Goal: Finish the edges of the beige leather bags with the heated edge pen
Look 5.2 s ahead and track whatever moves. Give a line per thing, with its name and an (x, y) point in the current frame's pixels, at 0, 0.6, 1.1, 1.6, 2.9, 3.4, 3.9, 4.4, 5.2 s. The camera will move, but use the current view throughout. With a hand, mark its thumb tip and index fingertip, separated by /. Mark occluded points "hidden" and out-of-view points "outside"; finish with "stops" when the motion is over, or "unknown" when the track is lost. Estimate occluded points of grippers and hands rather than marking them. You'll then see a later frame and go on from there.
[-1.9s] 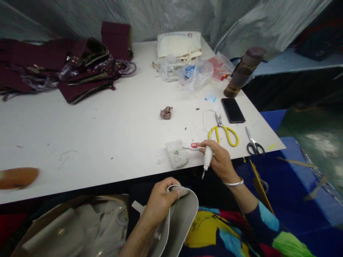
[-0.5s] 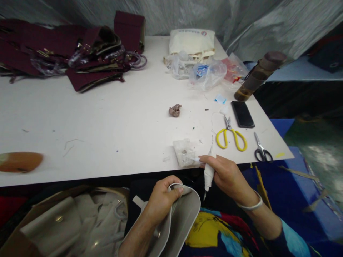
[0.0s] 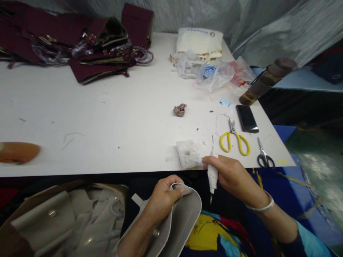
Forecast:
white heated edge pen: (213, 176) (212, 174) (211, 174) (212, 173) (230, 150) (235, 175) (228, 170) (230, 174) (214, 173)
beige leather bag: (176, 222) (173, 222) (173, 222) (173, 222) (176, 222) (178, 225) (178, 226) (175, 235) (178, 239)
small tube with red label: (200, 161) (202, 160) (202, 159) (202, 158) (200, 148) stops
right hand: (203, 167)/(187, 163) (204, 166)/(187, 162) (204, 166)/(188, 164) (204, 166)/(187, 162) (199, 144)/(197, 133) (195, 166)/(192, 163) (192, 162)/(190, 161) (193, 168)/(191, 170) (181, 177)/(182, 182)

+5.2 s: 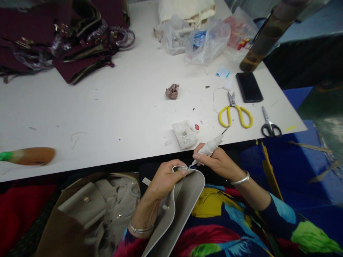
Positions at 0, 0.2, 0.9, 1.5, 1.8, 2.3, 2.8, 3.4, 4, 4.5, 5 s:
white heated edge pen: (210, 147) (201, 143) (245, 180) (243, 184) (241, 184) (244, 190) (254, 216) (225, 223) (205, 216) (189, 212) (197, 213)
beige leather bag: (180, 207) (180, 209) (182, 214) (183, 217) (182, 218) (160, 228) (151, 228) (137, 228) (150, 217) (153, 205) (152, 206)
left hand: (173, 170)/(171, 171) (176, 171)/(173, 172) (176, 171)/(171, 169) (176, 177)/(173, 175) (176, 177)/(173, 174) (135, 174)/(130, 172) unknown
right hand: (177, 155)/(179, 160) (174, 153)/(179, 160) (197, 172)/(195, 173) (202, 168)/(198, 163) (200, 168)/(197, 162) (201, 176)/(201, 170) (202, 195)/(198, 185) (180, 207)/(176, 194) (165, 207)/(168, 197) (169, 207)/(157, 201) (167, 204)/(165, 201)

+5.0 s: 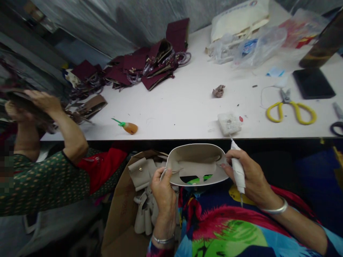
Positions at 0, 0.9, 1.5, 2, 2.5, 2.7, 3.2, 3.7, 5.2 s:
white heated edge pen: (238, 171) (235, 178) (235, 161) (239, 157) (326, 143) (312, 136) (278, 126) (271, 125) (279, 129)
beige leather bag: (195, 165) (190, 174) (192, 189) (197, 187) (198, 185) (198, 184) (214, 173) (214, 172) (223, 172)
right hand: (209, 164)/(208, 159) (205, 172)/(201, 168) (201, 155)/(201, 150) (205, 148)/(207, 140) (260, 129)/(250, 131) (249, 125)/(247, 129) (230, 123)/(230, 124) (227, 123)/(227, 124) (231, 130)/(234, 139)

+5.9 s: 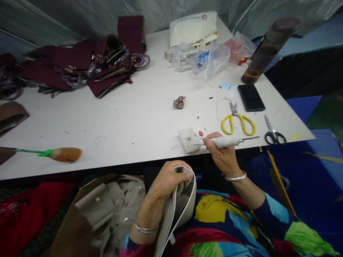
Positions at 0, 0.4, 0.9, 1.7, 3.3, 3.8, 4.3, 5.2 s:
white heated edge pen: (224, 141) (217, 143) (213, 144) (204, 148) hidden hidden (224, 229) (233, 234)
beige leather bag: (177, 205) (176, 205) (177, 211) (178, 221) hidden hidden (180, 247) outside
left hand: (180, 175)/(176, 174) (178, 174)/(174, 173) (178, 179)/(173, 177) (177, 184)/(173, 180) unknown
right hand: (189, 139)/(189, 143) (185, 141)/(186, 144) (180, 152)/(185, 161) (171, 162)/(177, 170) unknown

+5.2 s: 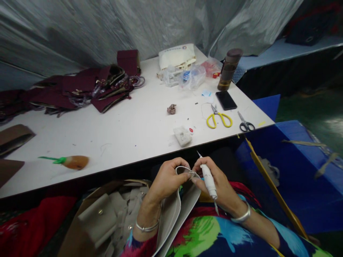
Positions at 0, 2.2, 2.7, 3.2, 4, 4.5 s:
white heated edge pen: (208, 181) hidden hidden (216, 181) (196, 193) (211, 193)
beige leather bag: hidden (141, 227) (123, 227) outside (162, 240) (179, 237)
left hand: (173, 174)/(174, 171) (112, 246)/(110, 245) (82, 242)/(86, 240) outside unknown

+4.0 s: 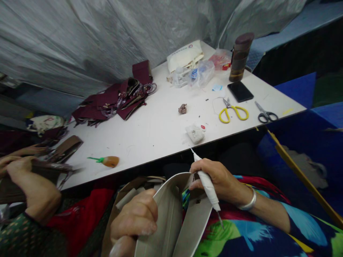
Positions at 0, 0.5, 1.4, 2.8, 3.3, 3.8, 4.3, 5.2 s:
white heated edge pen: (207, 185) (223, 185) (218, 168) (210, 127) (213, 122) (211, 135) (212, 134) (208, 122)
beige leather bag: (174, 220) (190, 220) (191, 199) (189, 170) (186, 175) (188, 178) (191, 175) (187, 168)
left hand: outside/(146, 231) outside (186, 167)/(183, 165) (178, 152)/(179, 154) (179, 156)/(177, 153) (180, 158)/(179, 154) (184, 157)/(180, 153) (175, 148)/(169, 149)
right hand: (172, 184)/(175, 175) (178, 184)/(182, 177) (183, 164)/(186, 160) (185, 131)/(187, 133) (187, 129)/(189, 133) (186, 145)/(189, 150) (186, 145)/(190, 151) (186, 128)/(187, 131)

